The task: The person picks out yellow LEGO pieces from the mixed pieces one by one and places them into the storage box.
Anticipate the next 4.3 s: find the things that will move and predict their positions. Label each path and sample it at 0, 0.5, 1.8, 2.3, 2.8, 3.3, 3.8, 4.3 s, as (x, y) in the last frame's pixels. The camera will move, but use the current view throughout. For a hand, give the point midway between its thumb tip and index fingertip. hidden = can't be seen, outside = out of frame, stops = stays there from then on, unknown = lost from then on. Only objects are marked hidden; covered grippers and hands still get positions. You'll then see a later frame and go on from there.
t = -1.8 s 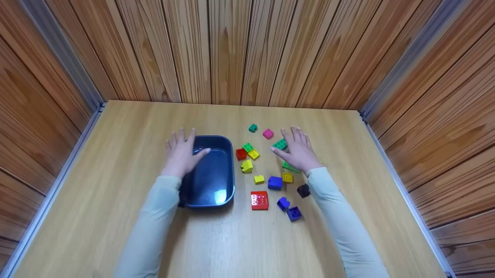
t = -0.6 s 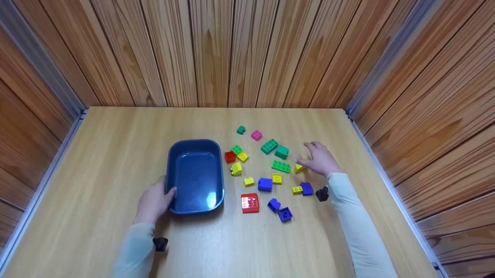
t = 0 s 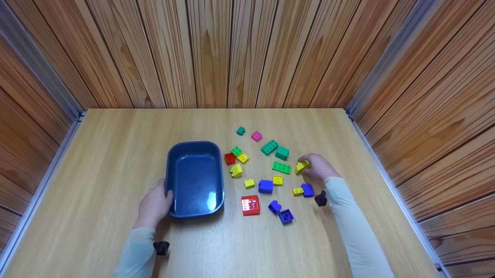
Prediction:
long curved yellow brick: (302, 166) (301, 167) (294, 156) (268, 141) (230, 137) (196, 156) (187, 171) (187, 178)
right hand: (304, 167) (305, 168) (297, 157) (271, 142) (234, 140) (201, 157) (192, 172) (192, 179)

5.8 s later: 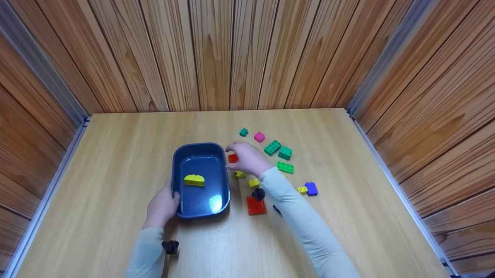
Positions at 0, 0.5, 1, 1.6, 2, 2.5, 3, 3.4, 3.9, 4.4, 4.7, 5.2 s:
right hand: (229, 159) (250, 158) (268, 163) (289, 171) (294, 178) (296, 189) (302, 192) stops

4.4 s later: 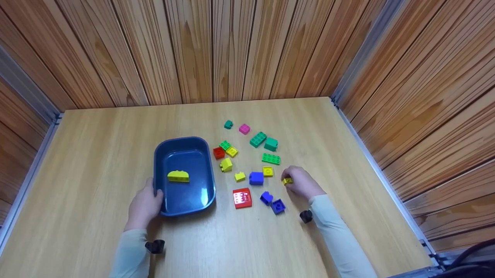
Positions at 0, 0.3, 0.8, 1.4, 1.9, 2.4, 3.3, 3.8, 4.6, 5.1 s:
small narrow yellow brick: (288, 181) (288, 181) (286, 180) (281, 170) (259, 161) (222, 162) (182, 184) (179, 185) (181, 187) hidden
right hand: (287, 184) (287, 183) (286, 182) (281, 172) (257, 164) (223, 164) (182, 187) (177, 188) (179, 189) (182, 191)

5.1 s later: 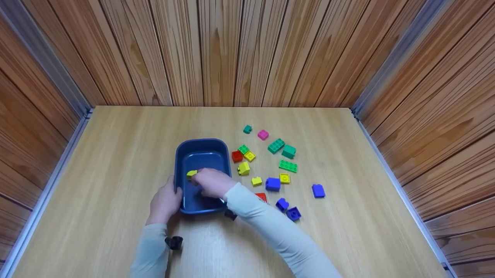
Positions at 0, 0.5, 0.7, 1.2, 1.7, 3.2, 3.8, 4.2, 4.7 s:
right hand: (200, 191) (200, 189) (201, 189) (206, 184) (232, 169) (289, 175) (285, 177) stops

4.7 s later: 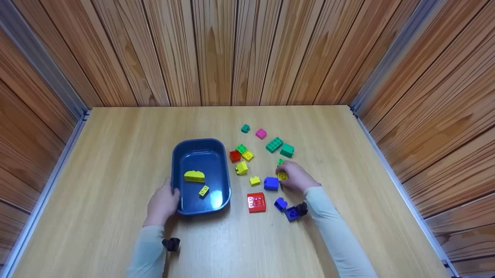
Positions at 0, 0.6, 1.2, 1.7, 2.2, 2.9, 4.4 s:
square yellow brick: (282, 176) (284, 176) (284, 170) (272, 164) (249, 159) (202, 179) (194, 200)
right hand: (281, 178) (283, 178) (283, 172) (271, 167) (248, 162) (202, 183) (193, 200)

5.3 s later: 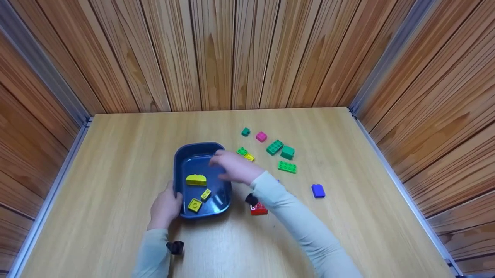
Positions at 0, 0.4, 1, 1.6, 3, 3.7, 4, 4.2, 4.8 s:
right hand: (216, 173) (237, 161) (244, 163) (242, 171) stops

